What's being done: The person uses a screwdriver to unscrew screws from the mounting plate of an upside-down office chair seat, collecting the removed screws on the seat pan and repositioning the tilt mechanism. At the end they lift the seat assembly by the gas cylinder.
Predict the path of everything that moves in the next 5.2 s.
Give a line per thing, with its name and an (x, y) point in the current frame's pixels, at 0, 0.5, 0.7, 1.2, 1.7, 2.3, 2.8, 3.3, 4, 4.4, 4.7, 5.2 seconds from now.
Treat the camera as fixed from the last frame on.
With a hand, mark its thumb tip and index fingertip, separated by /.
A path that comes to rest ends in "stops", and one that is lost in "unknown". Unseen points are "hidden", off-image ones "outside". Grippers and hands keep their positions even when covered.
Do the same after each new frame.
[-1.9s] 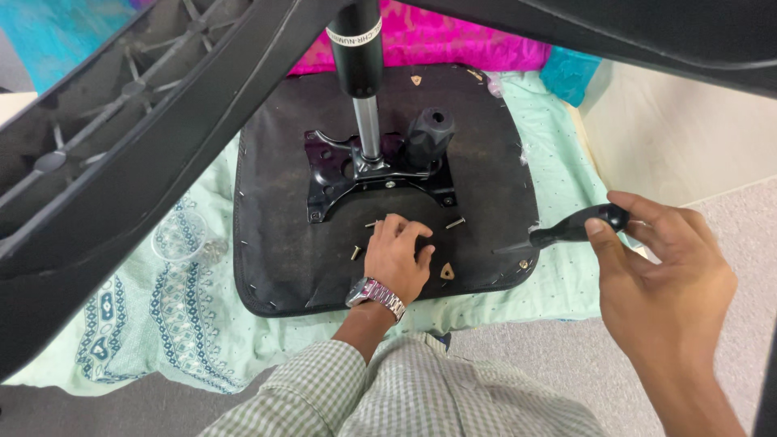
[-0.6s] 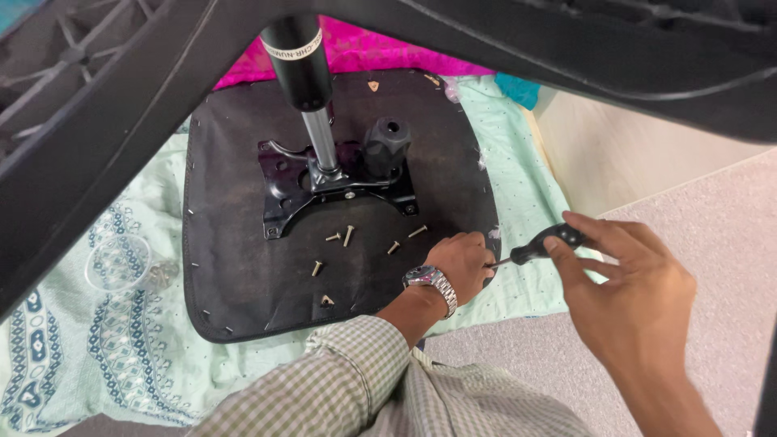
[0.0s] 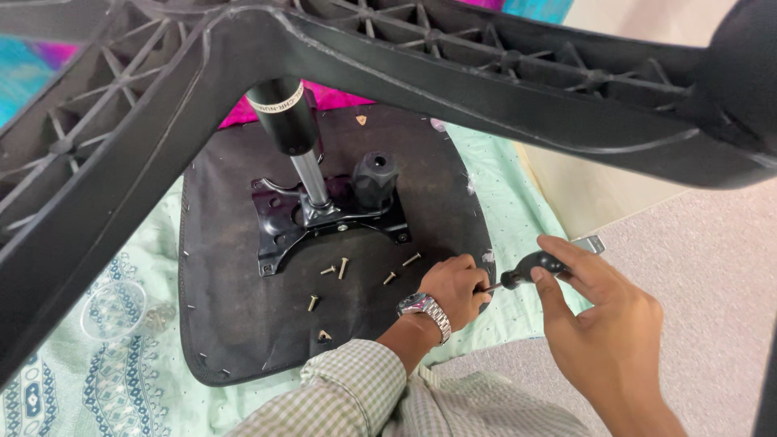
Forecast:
right hand: (536, 276)/(543, 240) (547, 265)/(550, 233) (533, 262)/(538, 242) (534, 268)/(532, 238) (532, 258)/(546, 242) (522, 258)/(570, 283) (544, 253)/(554, 231) (528, 258)/(533, 238) (561, 273)/(554, 239) (530, 269)/(565, 277) (544, 269)/(539, 234) (518, 257)/(553, 263)

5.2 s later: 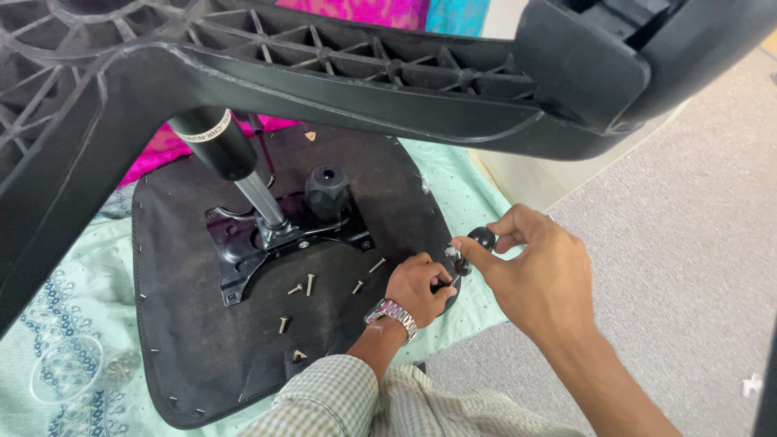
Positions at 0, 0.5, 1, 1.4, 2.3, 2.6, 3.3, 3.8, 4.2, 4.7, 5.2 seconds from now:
black-handled screwdriver: (470, 254) (469, 246) (471, 256) (461, 247) (457, 261) (466, 254) (483, 251) (481, 262) (466, 252) (458, 258) (452, 264)
right hand: (460, 249)/(495, 249) (479, 249)/(474, 218) (472, 257)/(480, 232) (471, 246)/(466, 213) (454, 253)/(454, 234) (473, 248)/(469, 225) (501, 249)/(492, 223) (480, 248)/(506, 234) (473, 243)/(479, 214) (461, 244)/(467, 218) (453, 246)/(455, 225)

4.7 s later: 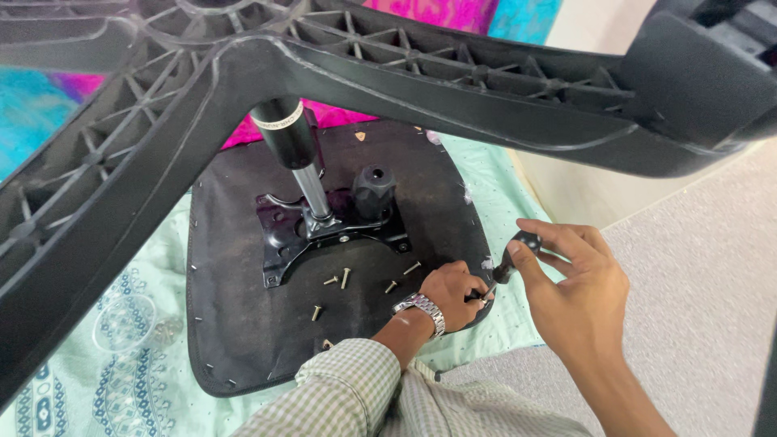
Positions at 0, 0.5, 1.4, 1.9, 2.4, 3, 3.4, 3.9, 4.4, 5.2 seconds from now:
right hand: (513, 248)/(521, 224) (506, 249)/(511, 228) (521, 247)/(526, 225) (501, 264)/(501, 232) (525, 248)/(526, 225) (521, 265)/(521, 231) (497, 275)/(495, 252) (516, 265)/(521, 239) (521, 254)/(524, 240) (526, 254)/(523, 224)

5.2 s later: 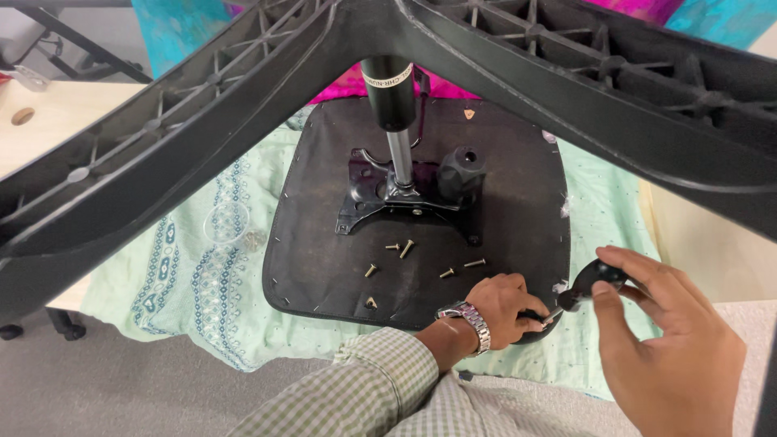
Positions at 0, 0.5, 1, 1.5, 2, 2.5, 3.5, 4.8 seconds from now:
black-handled screwdriver: (578, 289) (570, 295) (571, 296) (574, 296) (565, 299) (568, 298) (568, 308) (567, 310)
left hand: (540, 329)/(544, 317) (539, 332)/(543, 324) (545, 334)/(532, 321) (544, 336)/(537, 318) (543, 336)/(541, 323) (540, 331)/(542, 319) (538, 332)/(535, 320) (543, 338)/(530, 325)
right hand: (596, 287)/(603, 253) (585, 298)/(587, 269) (579, 290)/(594, 266) (571, 287)/(588, 267) (560, 287)/(566, 266) (578, 288)/(584, 269) (580, 300)/(593, 280) (577, 303)/(595, 285)

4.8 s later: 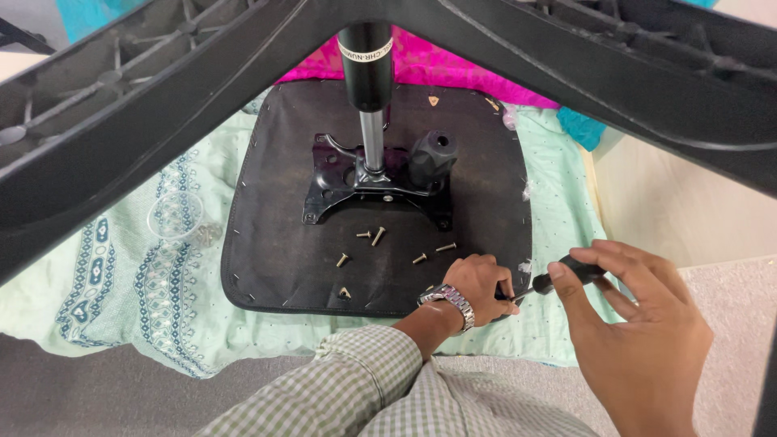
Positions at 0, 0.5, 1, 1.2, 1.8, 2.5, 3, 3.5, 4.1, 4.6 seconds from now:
left hand: (517, 314)/(504, 302) (515, 308)/(514, 299) (509, 306)/(510, 299) (511, 309)/(509, 296) (517, 306)/(509, 295) (512, 300)/(515, 295) (512, 307)/(510, 291) (519, 306)/(515, 298) (516, 303)/(523, 298) (521, 308)/(506, 297)
right hand: (560, 273)/(577, 256) (549, 274)/(561, 249) (555, 262)/(568, 245) (566, 266)/(575, 232) (567, 278)/(579, 243) (550, 277)/(566, 246) (567, 274)/(580, 253) (556, 266)/(568, 246) (570, 268)/(575, 244) (564, 269)/(573, 240)

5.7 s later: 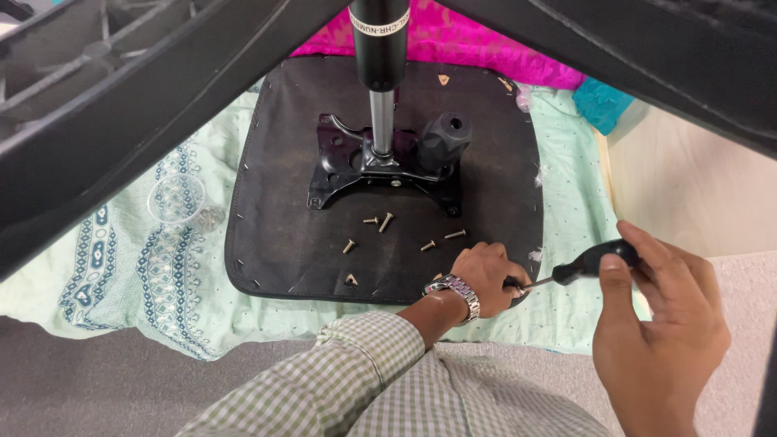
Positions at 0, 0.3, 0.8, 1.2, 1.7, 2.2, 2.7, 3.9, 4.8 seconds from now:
black-handled screwdriver: (575, 268) (581, 275) (580, 275) (577, 266) (580, 264) (629, 259) (578, 275) (483, 277) (487, 287)
small metal screw: (518, 290) hidden hidden hidden (518, 283) (512, 264) (472, 249) (475, 260) (475, 260)
left hand: (521, 295)/(529, 290) (522, 298)/(519, 293) (530, 297)/(528, 287) (530, 294)/(512, 280) (527, 297)/(522, 287) (527, 277)/(517, 270) (472, 256)/(472, 245) (307, 203)/(305, 198) (318, 209)/(316, 202)
right hand: (609, 263)/(622, 231) (598, 265)/(618, 248) (595, 272)/(615, 250) (588, 267)/(614, 235) (606, 256)/(641, 235) (696, 247)/(747, 237) (654, 254)/(665, 250) (548, 267)/(537, 275) (549, 273)/(538, 284)

